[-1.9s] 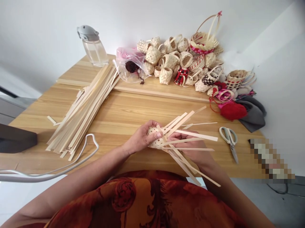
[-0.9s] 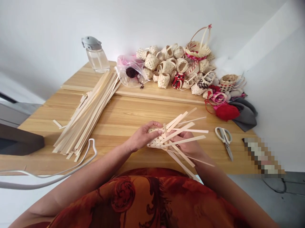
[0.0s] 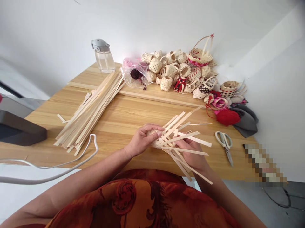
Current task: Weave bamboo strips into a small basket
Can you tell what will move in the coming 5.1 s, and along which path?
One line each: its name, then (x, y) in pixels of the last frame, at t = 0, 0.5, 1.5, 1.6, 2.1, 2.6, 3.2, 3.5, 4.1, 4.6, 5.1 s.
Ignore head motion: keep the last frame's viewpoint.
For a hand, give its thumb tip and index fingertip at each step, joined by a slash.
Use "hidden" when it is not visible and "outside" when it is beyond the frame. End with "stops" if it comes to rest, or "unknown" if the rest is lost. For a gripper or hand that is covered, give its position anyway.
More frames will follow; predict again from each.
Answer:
partly woven bamboo basket with loose strip ends: (164, 139) (167, 142) (166, 142) (166, 143) (165, 142) (162, 140) (162, 142) (162, 142) (163, 142) (164, 136) (168, 131)
left hand: (162, 133)/(164, 131) (166, 138)/(168, 134) (171, 137)/(167, 136) (170, 137)/(167, 136) (169, 134)/(166, 136) (167, 130)/(162, 132) (166, 133)/(160, 135) (163, 133)/(159, 135) (165, 139)/(164, 140) (163, 141)/(159, 124) (168, 137)/(165, 122)
right hand: (172, 136)/(171, 140) (169, 144)/(173, 147) (169, 143)/(185, 129) (170, 144)/(185, 132) (169, 148)/(171, 150) (177, 156)/(169, 148) (169, 146)/(171, 147) (170, 143)/(171, 143) (164, 144)/(164, 148) (166, 142)/(168, 148) (168, 139)/(178, 144)

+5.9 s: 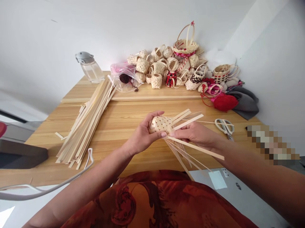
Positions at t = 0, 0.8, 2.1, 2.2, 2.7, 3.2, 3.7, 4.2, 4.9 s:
partly woven bamboo basket with loose strip ends: (166, 127) (164, 131) (165, 135) (165, 134) (164, 135) (166, 138) (165, 136) (165, 137) (165, 139)
left hand: (167, 133)/(163, 113) (171, 136)/(160, 121) (170, 138)/(160, 126) (169, 137)/(159, 126) (169, 140)/(157, 127) (172, 143)/(160, 130) (172, 144)/(160, 129) (174, 145)/(159, 130) (172, 144)/(159, 132)
right hand: (169, 135)/(181, 137) (170, 140)/(185, 149) (168, 142)/(179, 147) (166, 141)/(176, 146) (171, 143)/(181, 151) (173, 149)/(179, 157) (172, 143)/(173, 148) (173, 148)/(178, 156) (172, 148)/(176, 154)

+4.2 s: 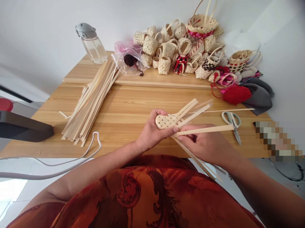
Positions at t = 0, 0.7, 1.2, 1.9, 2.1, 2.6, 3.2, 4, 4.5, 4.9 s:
partly woven bamboo basket with loose strip ends: (171, 124) (170, 125) (169, 126) (169, 130) (170, 132) (171, 128) (173, 131) (170, 128) (170, 130) (166, 135)
left hand: (180, 131)/(165, 116) (177, 131)/(164, 118) (177, 135)/(164, 119) (173, 126)/(164, 122) (174, 128)/(165, 124) (175, 136)/(167, 119) (177, 136)/(168, 122) (177, 133)/(166, 121) (178, 133)/(166, 122) (170, 129)/(162, 126)
right hand: (178, 135)/(183, 143) (177, 135)/(181, 140) (176, 139)/(192, 148) (176, 140)/(174, 144) (176, 142)/(174, 147) (181, 139)/(182, 143) (182, 144)/(183, 148) (177, 142)/(179, 147) (176, 138)/(180, 146) (173, 144)/(177, 150)

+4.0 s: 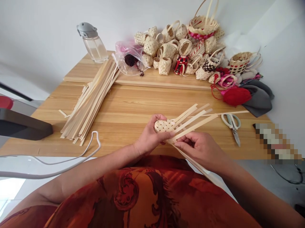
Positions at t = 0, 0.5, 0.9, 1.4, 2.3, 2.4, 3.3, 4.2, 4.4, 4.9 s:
partly woven bamboo basket with loose strip ends: (169, 129) (169, 130) (165, 135) (163, 129) (164, 124) (164, 124) (163, 129) (163, 130) (163, 129) (165, 132)
left hand: (176, 134)/(165, 121) (177, 134)/(165, 122) (169, 130)/(161, 126) (167, 125)/(158, 122) (168, 130)/(158, 116) (167, 129)/(158, 116) (164, 131)/(157, 119) (166, 135)/(159, 120) (169, 135)/(160, 121) (171, 136)/(161, 123)
right hand: (176, 143)/(178, 148) (175, 139)/(179, 146) (172, 145)/(176, 150) (173, 138)/(173, 141) (178, 137)/(173, 136) (177, 137)/(172, 133) (179, 147)/(173, 144) (177, 144)/(172, 142) (176, 144)/(171, 142) (178, 148)/(172, 146)

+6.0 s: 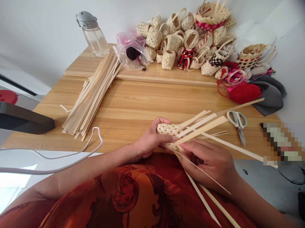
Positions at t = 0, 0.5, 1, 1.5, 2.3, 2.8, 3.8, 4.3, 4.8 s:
partly woven bamboo basket with loose strip ends: (171, 134) (170, 135) (170, 135) (169, 134) (168, 132) (168, 131) (163, 119) (160, 119) (159, 123)
left hand: (178, 139)/(168, 124) (176, 136)/(167, 126) (170, 126)/(166, 124) (166, 124)/(165, 122) (164, 122)/(165, 121) (162, 119)/(165, 121) (156, 103)/(156, 112) (156, 111)/(160, 112) (153, 116)/(157, 112)
right hand: (186, 151)/(179, 152) (181, 150)/(176, 149) (183, 152)/(175, 144) (181, 149)/(174, 146) (178, 144)/(173, 140) (177, 141)/(174, 142) (172, 125)/(166, 118) (166, 124)/(163, 117) (165, 128)/(162, 125)

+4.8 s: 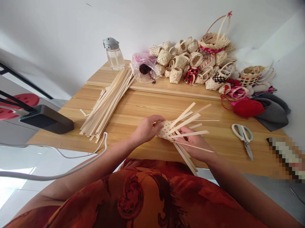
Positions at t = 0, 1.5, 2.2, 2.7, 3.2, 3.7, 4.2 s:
partly woven bamboo basket with loose strip ends: (168, 130) (167, 130) (168, 122) (168, 114) (166, 114) (164, 116) (167, 124)
left hand: (163, 124)/(166, 121) (166, 114)/(165, 118) (171, 110)/(168, 114) (169, 103)/(167, 106) (166, 103)/(163, 107) (162, 107)/(162, 109) (164, 109)/(165, 111)
right hand: (174, 136)/(170, 133) (171, 140)/(167, 131) (177, 129)/(171, 125) (173, 122)/(167, 117) (169, 122)/(167, 118) (169, 125)/(165, 119) (170, 131)/(167, 126)

